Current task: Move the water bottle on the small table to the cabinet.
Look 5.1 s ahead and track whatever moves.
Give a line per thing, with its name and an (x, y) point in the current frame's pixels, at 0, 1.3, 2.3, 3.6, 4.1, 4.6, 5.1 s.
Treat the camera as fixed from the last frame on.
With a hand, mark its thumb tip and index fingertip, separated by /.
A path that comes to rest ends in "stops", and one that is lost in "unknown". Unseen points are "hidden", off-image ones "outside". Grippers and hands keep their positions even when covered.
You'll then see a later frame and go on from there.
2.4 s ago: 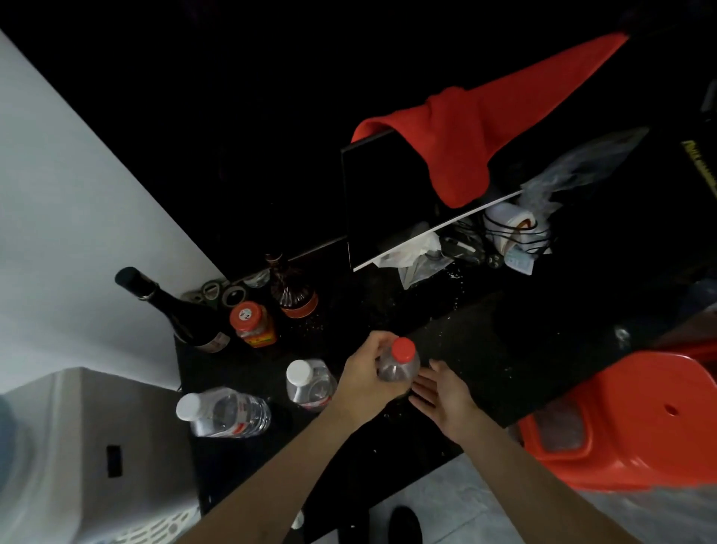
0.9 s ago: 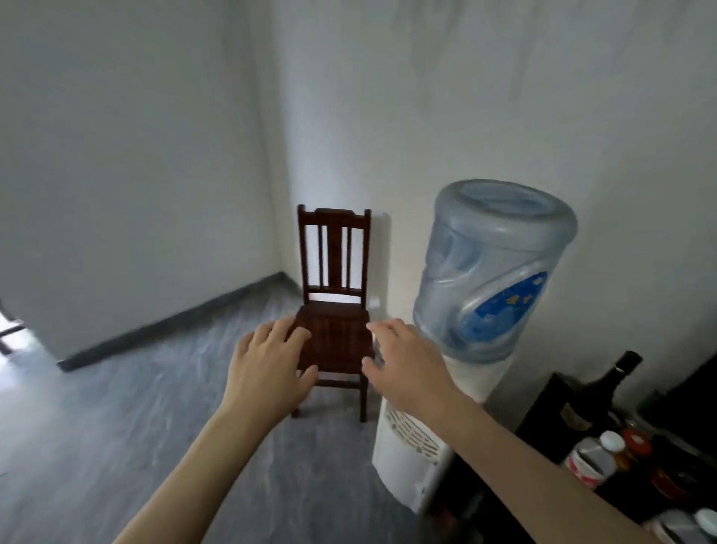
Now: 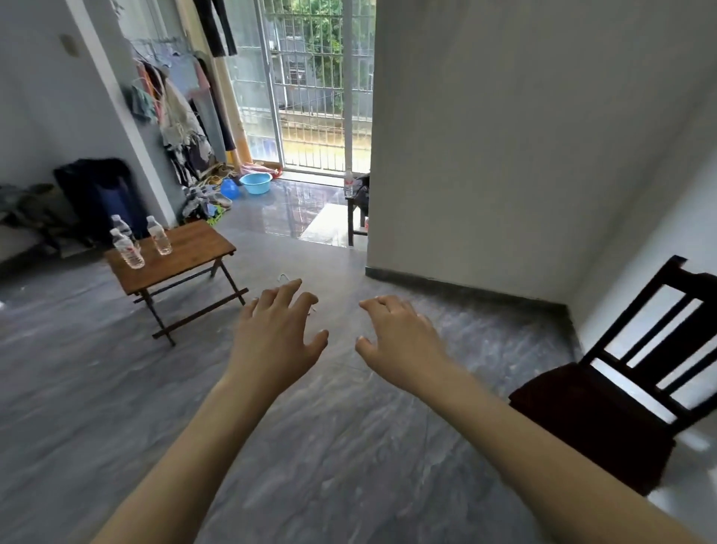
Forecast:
left hand: (330, 329)/(316, 296) (75, 293)/(58, 265) (152, 199)/(140, 185) (103, 172)/(95, 166) (132, 171)/(125, 168) (151, 197)/(143, 194) (161, 231)/(142, 222)
right hand: (358, 333)/(362, 297) (102, 285)/(109, 261) (169, 196)/(172, 189) (121, 167)/(127, 168) (148, 162)/(151, 164) (163, 191)/(162, 190) (167, 226)/(168, 225)

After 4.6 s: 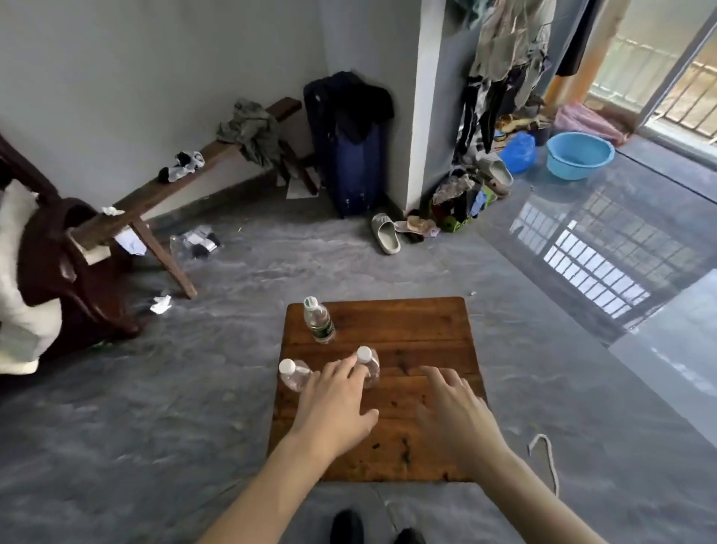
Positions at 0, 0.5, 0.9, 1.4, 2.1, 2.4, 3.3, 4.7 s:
white-capped water bottle with red label: (367, 366) (367, 366) (373, 359) (405, 314) (614, 270) outside hidden hidden
left hand: (379, 404)/(367, 356) (371, 392)/(349, 340) (380, 373)/(364, 346) (413, 328)/(402, 289) (642, 305)/(638, 214) outside unknown
right hand: (418, 399)/(419, 363) (388, 386)/(393, 364) (389, 379)/(387, 374) (421, 347)/(402, 355) (595, 333)/(542, 344) outside/(715, 350) unknown

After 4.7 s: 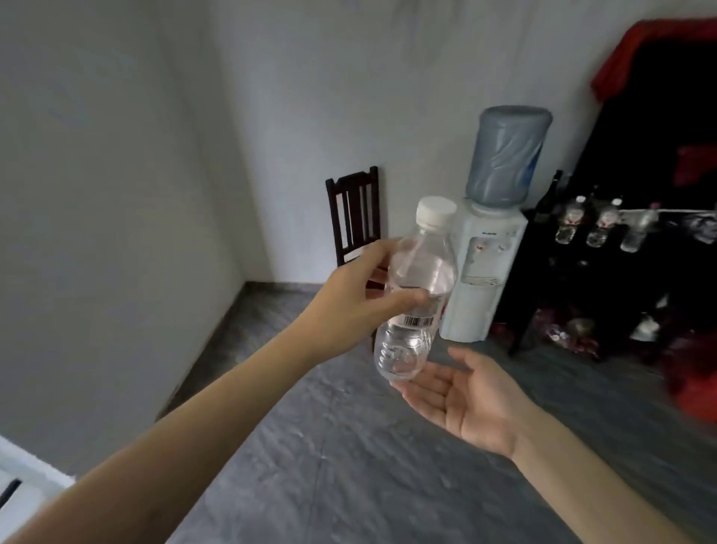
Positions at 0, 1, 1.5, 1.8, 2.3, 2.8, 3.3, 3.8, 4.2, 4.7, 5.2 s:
white-capped water bottle with red label: (416, 292) (488, 181) (598, 157) (615, 146) (611, 131) (630, 133) (682, 146) (673, 194) (656, 223) (657, 230) (668, 209)
left hand: (426, 292)/(420, 247) (502, 197)/(515, 180) (595, 178)/(605, 161) (613, 165)/(618, 155) (612, 145)/(616, 140) (631, 145)/(634, 143) (677, 160)/(678, 153) (670, 205)/(671, 197) (652, 233)/(653, 223) (656, 240)/(657, 228) (662, 224)/(664, 200)
right hand: (442, 349)/(401, 369) (512, 264)/(481, 276) (600, 233)/(566, 243) (612, 224)/(581, 234) (616, 201)/(590, 210) (632, 197)/(609, 204) (674, 202)/(652, 209) (665, 235)/(650, 238) (660, 254)/(644, 257) (659, 253)/(650, 253) (671, 237)/(668, 246)

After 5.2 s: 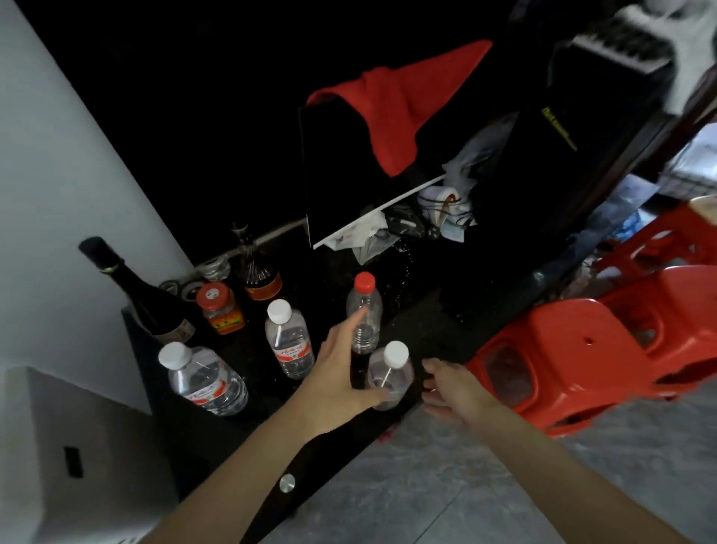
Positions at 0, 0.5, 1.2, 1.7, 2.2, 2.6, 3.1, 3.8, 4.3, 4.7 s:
white-capped water bottle with red label: (390, 376) (390, 426) hidden hidden hidden hidden hidden hidden hidden hidden
left hand: (394, 395)/(371, 306) (249, 300)/(234, 185) unknown
right hand: (419, 363)/(420, 368) (362, 295)/(378, 242) unknown

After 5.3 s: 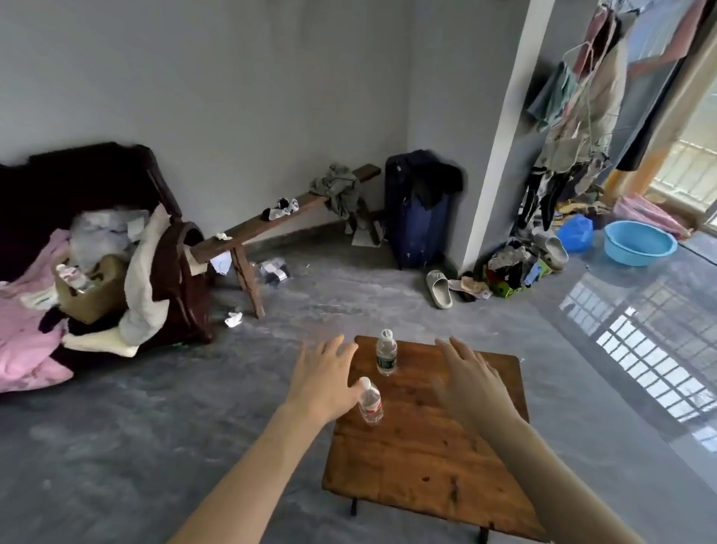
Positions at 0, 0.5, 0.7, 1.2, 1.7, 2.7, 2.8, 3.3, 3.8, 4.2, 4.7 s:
white-capped water bottle with red label: (370, 402) (370, 402) (370, 402) (369, 401) (374, 386) (494, 276) (514, 264) (677, 250) hidden hidden hidden
left hand: (366, 375)/(355, 336) (361, 388)/(354, 355) (364, 403)/(355, 368) (379, 413)/(365, 386) (381, 397)/(372, 371) (509, 295)/(501, 238) (527, 284)/(519, 226) (712, 268)/outside unknown
right hand: (433, 374)/(438, 337) (403, 377)/(406, 354) (396, 395)/(399, 371) (381, 413)/(386, 396) (388, 407)/(380, 402) (509, 329)/(474, 341) (529, 323)/(492, 337) (654, 375)/(568, 367) unknown

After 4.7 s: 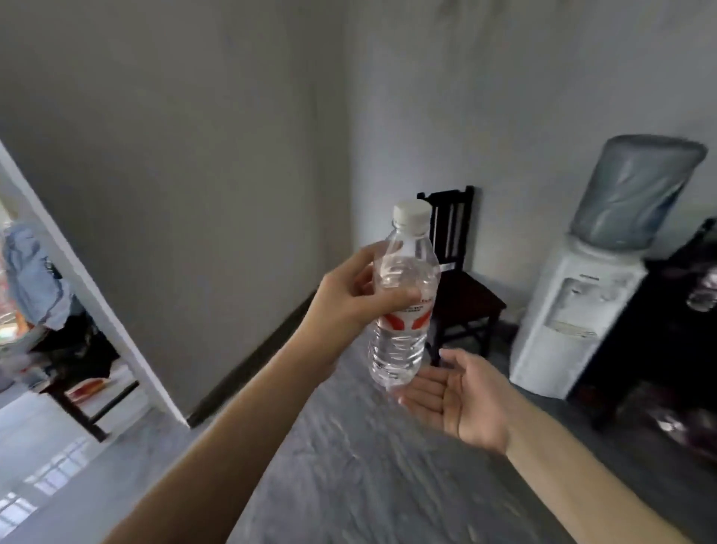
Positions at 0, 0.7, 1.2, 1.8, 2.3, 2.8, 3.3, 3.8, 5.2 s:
white-capped water bottle with red label: (403, 297) (607, 289) (611, 259) outside outside outside outside outside outside
left hand: (415, 301)/(405, 253) (620, 292)/(623, 252) (623, 257)/(633, 228) outside outside outside outside outside outside
right hand: (432, 353)/(396, 376) (611, 360)/(561, 363) (635, 338)/(578, 339) outside/(696, 302) outside outside outside outside outside

